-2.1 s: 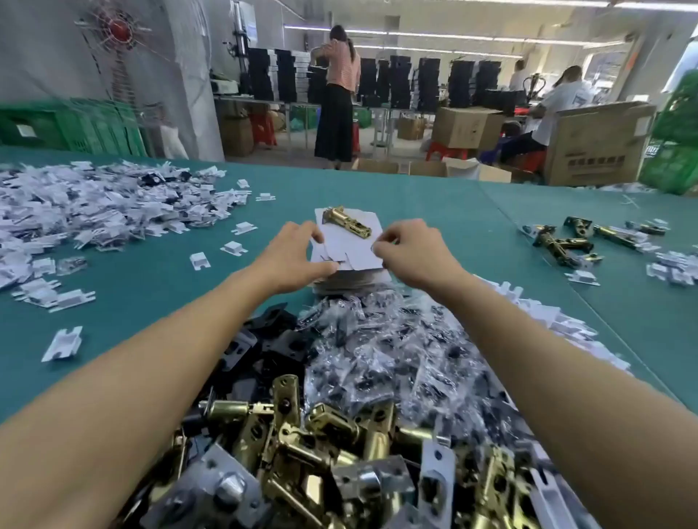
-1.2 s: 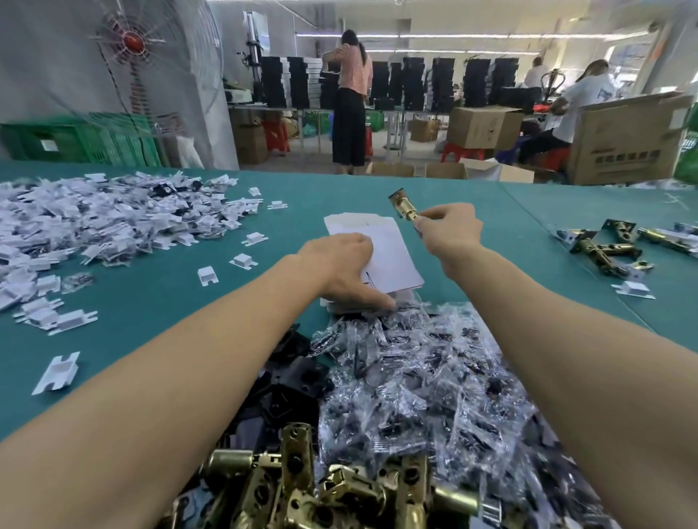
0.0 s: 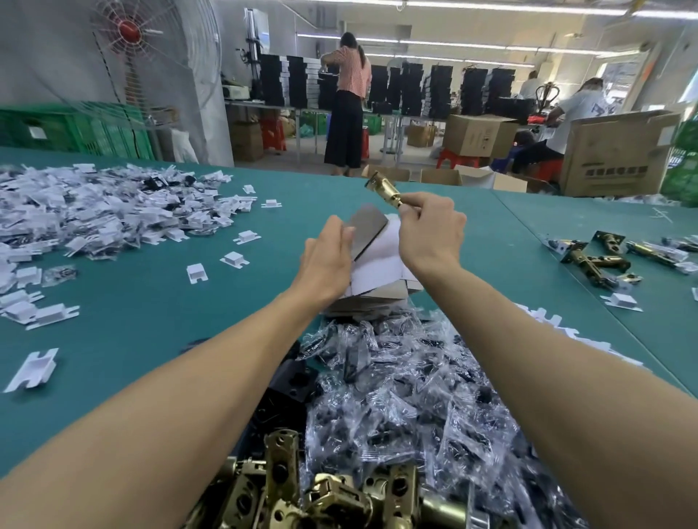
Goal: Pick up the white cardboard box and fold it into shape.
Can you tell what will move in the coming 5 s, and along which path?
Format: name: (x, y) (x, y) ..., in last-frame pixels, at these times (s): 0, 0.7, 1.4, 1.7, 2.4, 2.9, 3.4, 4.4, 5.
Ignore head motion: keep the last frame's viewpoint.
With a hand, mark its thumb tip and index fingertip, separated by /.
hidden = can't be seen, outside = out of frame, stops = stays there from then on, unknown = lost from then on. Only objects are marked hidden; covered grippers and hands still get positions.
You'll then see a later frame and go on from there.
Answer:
brass door latch: (388, 193) (371, 238) (357, 244) (363, 246) (348, 291) stops
white cardboard box: (364, 235) (339, 222) (281, 214) (276, 204) (386, 314) (325, 312) (338, 303) (343, 344) (362, 355)
left hand: (348, 223)/(339, 246) (327, 220)/(330, 236) (228, 195)/(237, 205) (185, 160)/(195, 169) (360, 276)/(328, 244) (369, 340)/(385, 295) (392, 374)/(377, 255) (383, 365)/(392, 281) (415, 413)/(408, 309)
right hand: (414, 205)/(399, 197) (393, 247)/(381, 237) (370, 248)/(371, 230) (378, 254)/(389, 226) (404, 339)/(425, 260) (338, 323)/(359, 243) (362, 356)/(351, 265) (363, 342)/(369, 316) (369, 388)/(364, 344)

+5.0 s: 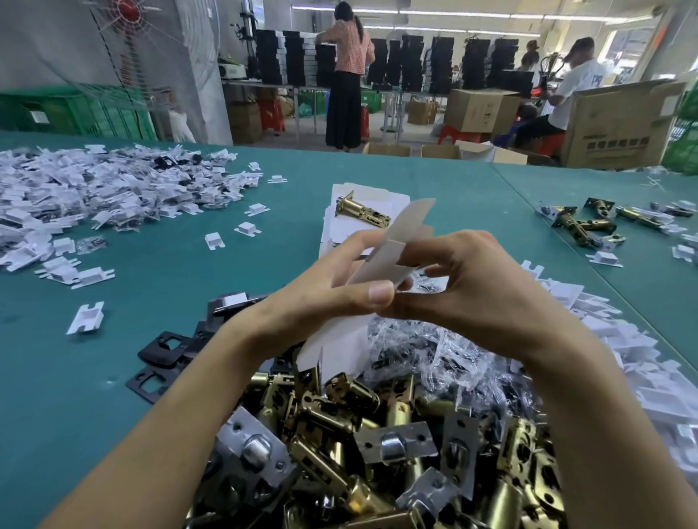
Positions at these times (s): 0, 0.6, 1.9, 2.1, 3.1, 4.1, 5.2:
white cardboard box: (369, 278) (392, 276) (362, 264) (362, 266) (363, 288) (359, 266) (350, 261)
left hand: (409, 295)/(406, 248) (383, 347)/(405, 253) (386, 252)/(359, 209) (387, 253)/(372, 207) (379, 261)/(378, 243) (372, 318)/(360, 207) (363, 304)/(360, 192)
right hand: (374, 306)/(370, 275) (367, 328)/(352, 291) (360, 271)/(398, 170) (362, 286)/(381, 181) (416, 224)/(427, 186) (381, 257)/(390, 253) (369, 248)/(364, 244)

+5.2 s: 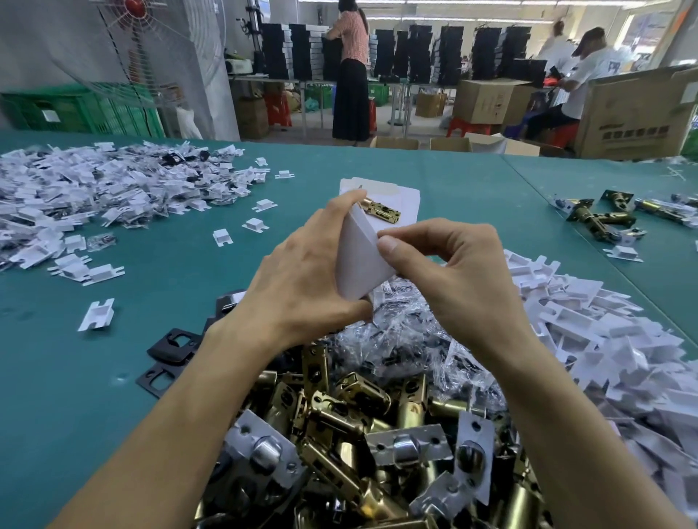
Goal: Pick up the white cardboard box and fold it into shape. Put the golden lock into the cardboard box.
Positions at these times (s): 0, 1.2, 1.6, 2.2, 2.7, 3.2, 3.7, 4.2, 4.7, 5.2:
white cardboard box: (360, 257) (284, 213) (270, 188) (256, 179) (254, 174) (248, 168) (351, 252) (356, 252) (307, 208) (317, 210)
brass door latch: (273, 377) (273, 377) (273, 377) (273, 377) (270, 373) (299, 302) (456, 185) (390, 210) hidden hidden
left hand: (373, 302)/(370, 186) (334, 214)/(285, 185) (303, 198)/(287, 185) (292, 190)/(283, 189) (282, 181)/(264, 180) (282, 169)/(265, 168) (360, 303)/(348, 272) (362, 299)/(363, 268) (328, 234)/(323, 211) (337, 240)/(337, 211)
right hand: (380, 245)/(375, 240) (335, 331)/(330, 315) (289, 363)/(317, 368) (297, 326)/(294, 345) (326, 374)/(308, 365) (331, 288)/(326, 289) (488, 183)/(507, 133) (387, 207)/(373, 184) (478, 187)/(448, 174) (521, 291)/(515, 283)

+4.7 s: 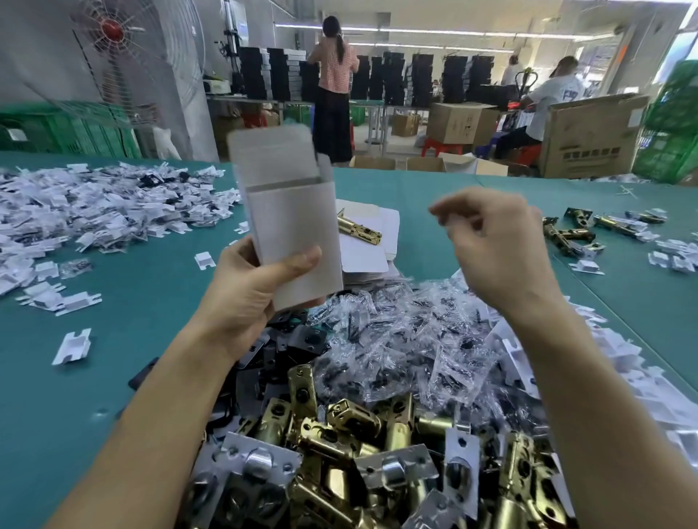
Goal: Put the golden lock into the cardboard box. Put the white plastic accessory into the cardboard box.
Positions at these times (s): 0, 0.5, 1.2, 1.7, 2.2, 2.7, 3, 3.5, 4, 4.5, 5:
white cardboard box: (294, 238) (304, 240) (325, 258) (327, 246) (302, 237) (270, 225) (279, 228) (300, 228) (333, 257) (335, 264) (280, 221)
black plastic accessory: hidden hidden hidden hidden hidden hidden hidden (397, 253) (340, 218) (329, 218) hidden
left hand: (316, 262)/(309, 240) (325, 268)/(323, 239) (344, 290)/(343, 269) (349, 282)/(339, 273) (329, 260)/(312, 251) (296, 239)/(282, 230) (303, 245)/(289, 233) (329, 265)/(313, 243) (348, 291)/(345, 276) (349, 291)/(346, 274) (311, 243)/(298, 225)
right hand: (453, 214)/(426, 202) (497, 307)/(492, 299) (450, 221)/(448, 222) (341, 187)/(340, 184) (368, 168)/(365, 180) (306, 350)/(311, 334) (316, 333)/(309, 329) (396, 227)/(390, 199) (343, 209)/(340, 207) (334, 208)/(308, 208) (399, 245)/(386, 243)

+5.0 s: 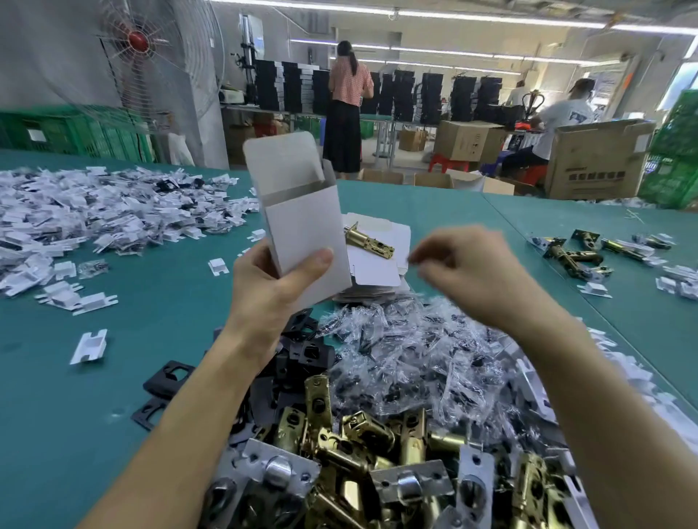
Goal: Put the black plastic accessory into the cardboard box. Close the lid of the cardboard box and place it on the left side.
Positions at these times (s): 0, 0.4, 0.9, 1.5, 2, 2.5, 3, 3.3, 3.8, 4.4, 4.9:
white cardboard box: (305, 235) (321, 249) (349, 271) (355, 281) (353, 277) (388, 324) (392, 344) (392, 350) (391, 352) (395, 354) (385, 361)
small clear bag of screws: hidden (402, 379) (385, 214) hidden hidden hidden hidden hidden hidden hidden hidden
left hand: (334, 257)/(321, 239) (346, 264)/(342, 253) (363, 302)/(360, 287) (368, 312)/(365, 300) (364, 304)/(369, 275) (387, 329)/(385, 278) (382, 328)/(376, 305) (373, 333)/(369, 314) (386, 342)/(365, 290) (380, 298)/(379, 293) (388, 341)/(380, 313)
right hand: (416, 261)/(404, 259) (396, 369)/(383, 346) (393, 207)/(387, 190) (366, 249)/(363, 254) (395, 271)/(398, 223) (412, 309)/(400, 285) (408, 327)/(393, 307) (423, 283)/(402, 280) (399, 304)/(403, 300) (413, 312)/(407, 311) (396, 338)/(395, 328)

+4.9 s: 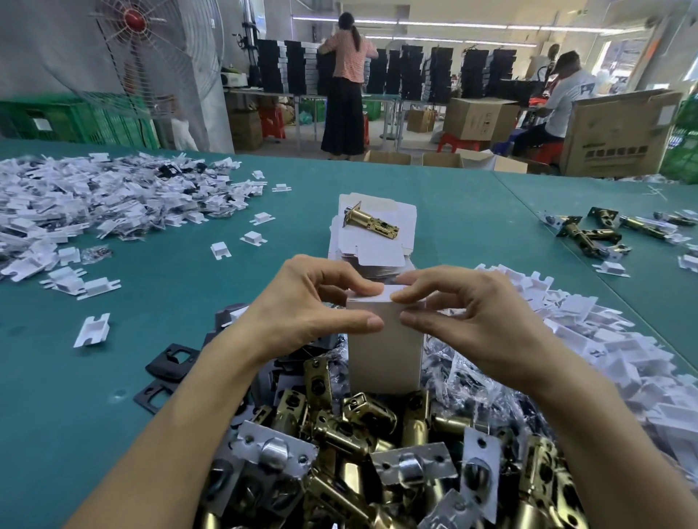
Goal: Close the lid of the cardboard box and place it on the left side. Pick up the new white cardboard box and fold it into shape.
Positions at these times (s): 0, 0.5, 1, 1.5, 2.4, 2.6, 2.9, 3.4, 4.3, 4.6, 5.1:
brass door latch: (371, 222) (371, 222) (371, 222) (371, 222) (359, 217) (365, 210) (424, 183) (405, 185) (392, 216) (370, 213) (359, 205)
white cardboard box: (385, 341) (397, 261) (360, 257) (214, 269) (208, 276) stops
white cardboard box: (375, 236) (375, 236) (375, 236) (375, 236) (375, 218) (358, 219) (366, 206) (366, 201) (358, 192) (347, 188) (340, 172)
left hand: (389, 321)/(381, 292) (370, 261)/(368, 229) (331, 243)/(320, 250) (206, 272)/(180, 276) (383, 263)/(368, 252) (369, 247)/(369, 242) (352, 232)/(366, 227) (347, 224)/(353, 214) (339, 213)/(345, 207) (331, 204)/(334, 205) (325, 198)/(325, 208)
right hand: (398, 319)/(396, 307) (432, 257)/(435, 225) (399, 281)/(408, 236) (398, 307)/(390, 293) (371, 233)/(368, 220) (378, 221)/(374, 223) (432, 196)/(423, 200) (415, 197)/(406, 178) (391, 239)/(391, 220) (378, 221)/(366, 206) (397, 163)/(379, 197)

